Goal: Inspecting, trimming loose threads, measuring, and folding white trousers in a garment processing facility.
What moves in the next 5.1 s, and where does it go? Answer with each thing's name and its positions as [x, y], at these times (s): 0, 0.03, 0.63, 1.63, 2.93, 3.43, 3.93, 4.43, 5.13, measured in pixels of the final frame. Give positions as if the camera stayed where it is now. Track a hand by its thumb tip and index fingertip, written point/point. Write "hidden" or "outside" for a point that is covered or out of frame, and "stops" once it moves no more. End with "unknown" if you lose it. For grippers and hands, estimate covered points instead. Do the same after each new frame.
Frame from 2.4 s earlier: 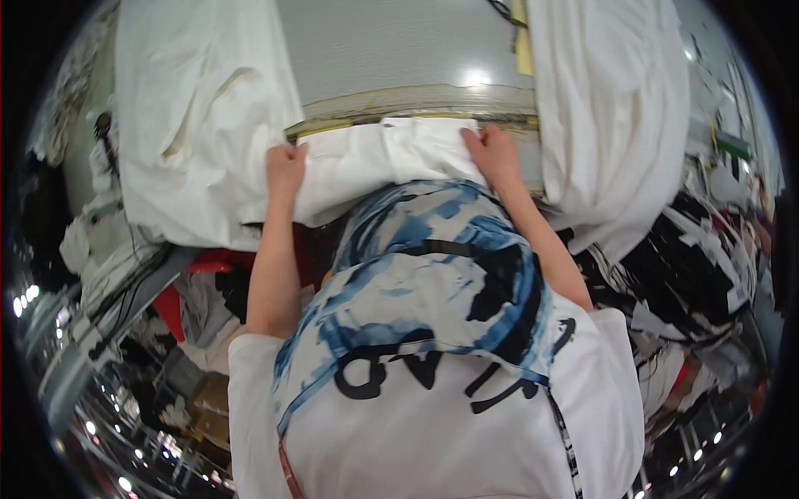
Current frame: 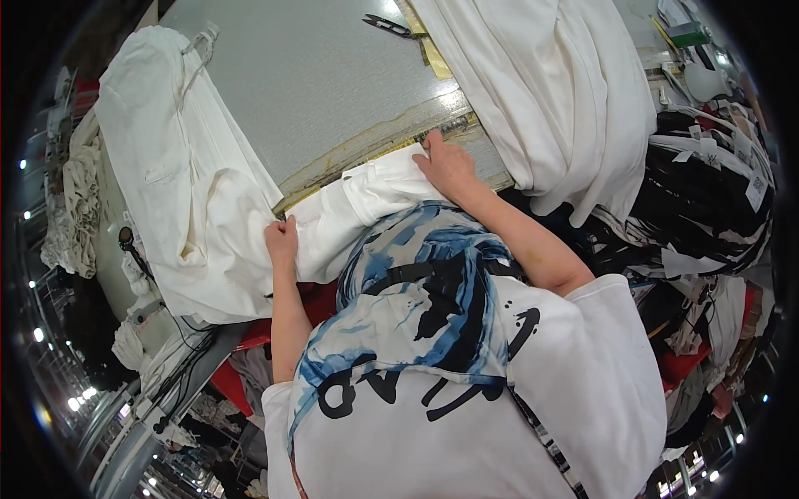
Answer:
white trousers: [360, 200] [359, 199] [365, 194] [534, 240] outside outside hidden outside [757, 299]
left hand: [292, 217]/[286, 231] [292, 217]/[287, 231] [313, 229]/[303, 237] [473, 314]/[501, 329] outside outside [465, 14]/[461, 3] [414, 110]/[419, 109] unknown
right hand: [415, 157]/[429, 149] [415, 157]/[429, 147] [428, 155]/[435, 148] [510, 154]/[528, 134] outside outside outside outside unknown

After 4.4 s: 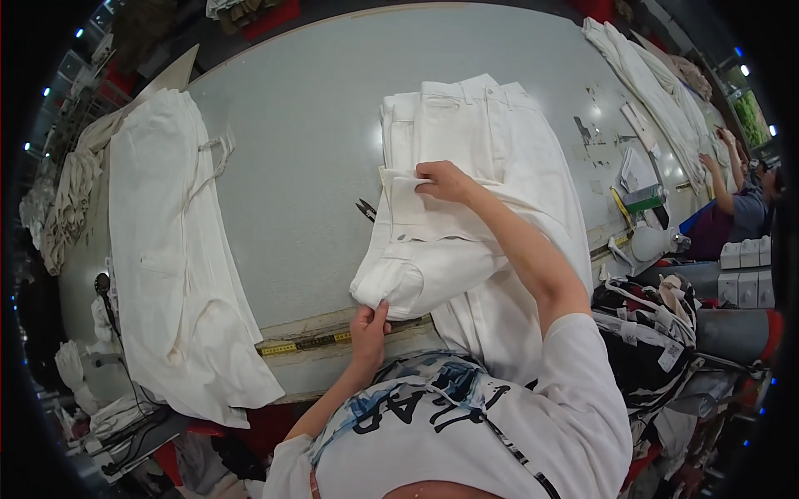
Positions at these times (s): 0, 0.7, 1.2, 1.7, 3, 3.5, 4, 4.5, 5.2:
white trousers: [468, 256] [651, 447] [658, 275] [506, 204] [495, 237] stops
white trousers: [206, 343] [206, 343] [206, 343] [206, 343] [206, 343] [178, 350] [281, 330] [287, 326] [295, 331]
black thread snips: [367, 210] [367, 210] [367, 210] [367, 210] [355, 247] [248, 362] hidden hidden [345, 272]
left hand: [381, 304]/[385, 302] outside [740, 182]/[723, 140] [489, 223]/[484, 204] [302, 313]/[291, 305] [217, 320]/[212, 314] [350, 359]/[348, 353] [328, 288]/[323, 279] [318, 271]/[319, 270]

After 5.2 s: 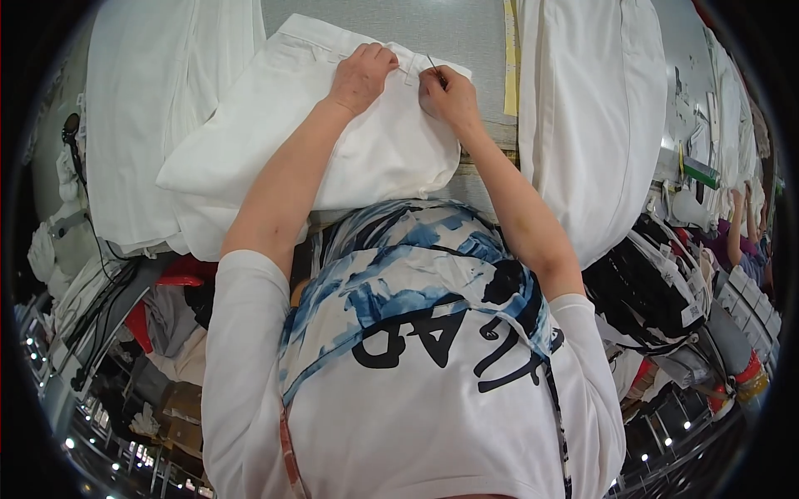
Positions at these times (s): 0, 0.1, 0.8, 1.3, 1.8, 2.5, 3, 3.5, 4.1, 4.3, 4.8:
white trousers: [327, 140] [327, 140] [323, 138] [317, 139] [317, 139] [291, 130] [294, 122] [284, 110] [270, 116] [271, 110] [278, 114]
black thread snips: [437, 72] [439, 72] [384, 61] [408, 53] [401, 39] [370, 72] [438, 151] [484, 203] [537, 259] [512, 253] [494, 223]
left hand: [389, 65]/[390, 64] [387, 62]/[387, 61] [381, 55]/[378, 57] [361, 69]/[361, 79] [397, 89]/[389, 75] [358, 108]/[362, 94] [371, 148]/[379, 124] [373, 152]/[381, 128] [371, 173]/[373, 161] [368, 168]/[375, 156] [361, 169]/[381, 151]
right hand: [426, 76]/[426, 76] [426, 74]/[427, 76] [396, 73]/[410, 66] [416, 62]/[426, 62] [411, 46]/[421, 45] [382, 99]/[398, 102] [391, 137]/[404, 137] [405, 149]/[408, 131] [414, 168]/[416, 152] [408, 170]/[408, 157] [393, 190]/[393, 173]

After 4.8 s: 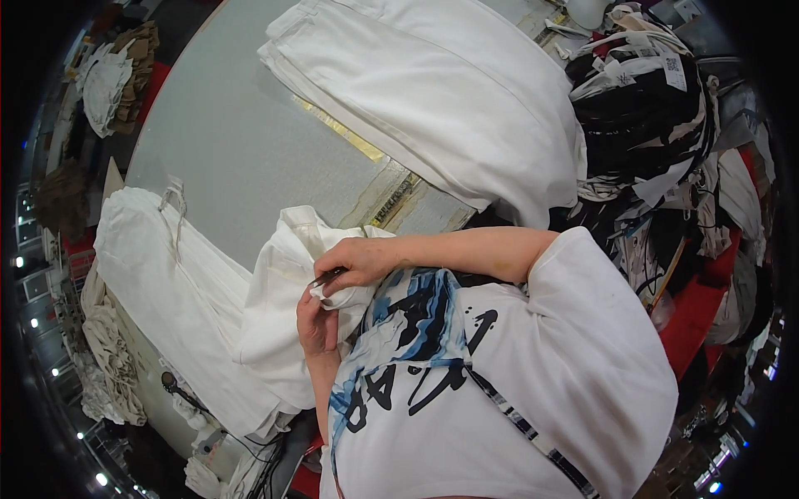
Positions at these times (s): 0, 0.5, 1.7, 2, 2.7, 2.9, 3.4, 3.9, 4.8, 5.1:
white trousers: [285, 293] [293, 295] [331, 290] [331, 290] [331, 290] [331, 290] [329, 280] [314, 275] [251, 301] [206, 335]
black thread snips: [330, 276] [344, 270] [380, 83] [381, 84] [317, 98] [301, 138] [359, 199] [351, 148] [174, 225] [240, 180]
left hand: [312, 295]/[319, 275] [356, 286]/[352, 268] [332, 92]/[322, 99] [305, 106]/[307, 112] [400, 379]/[399, 382] [382, 354]/[378, 350] [271, 239]/[264, 241] [213, 288]/[233, 304] [218, 411]/[213, 402] [182, 418]/[188, 408]
right hand: [328, 293]/[326, 282] [355, 288]/[350, 277] [381, 90]/[385, 86] [381, 89]/[385, 86] [320, 103]/[325, 97] [303, 145]/[312, 141] [362, 199]/[363, 194] [345, 163]/[354, 160] [190, 197]/[174, 190] [66, 326]/[55, 342]

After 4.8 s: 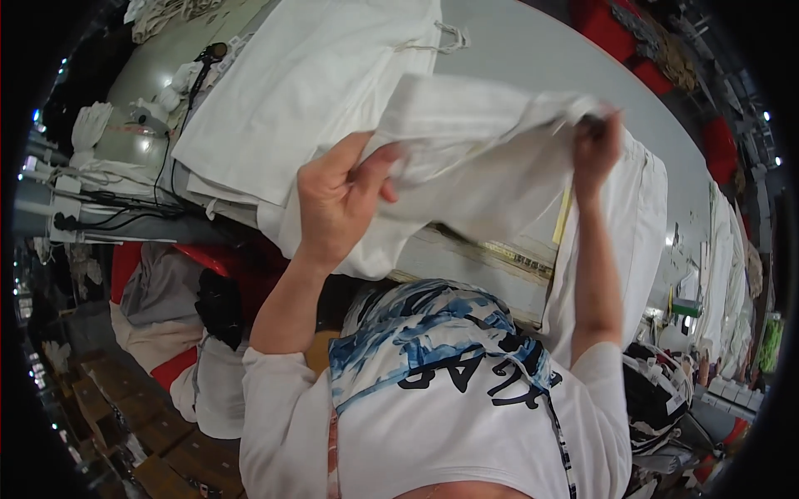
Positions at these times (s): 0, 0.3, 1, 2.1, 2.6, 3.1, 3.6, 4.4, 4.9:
white trousers: [468, 168] [404, 109] [382, 129] [382, 129] [382, 129] [382, 129] [382, 129] [368, 143] [341, 115]
black thread snips: [592, 124] [575, 156] [557, 190] stops
white cloth bundle: [181, 85] [181, 85] [181, 85] [181, 85] [181, 85] [192, 87] [174, 74] [225, 106] [237, 98]
left hand: [393, 152]/[395, 140] [309, 74]/[325, 86] [307, 259]/[307, 255] [321, 200]/[329, 190] [189, 98]/[192, 99] [174, 87]/[187, 87] [162, 70]/[169, 66] [227, 128]/[230, 105] [251, 128]/[254, 104]
right hand: [580, 121]/[592, 112] outside [508, 135]/[523, 128] [337, 163]/[328, 140] [350, 166]/[340, 146] [351, 182]/[339, 162] [329, 169]/[327, 152] [282, 130]/[288, 117] [274, 114]/[276, 95]

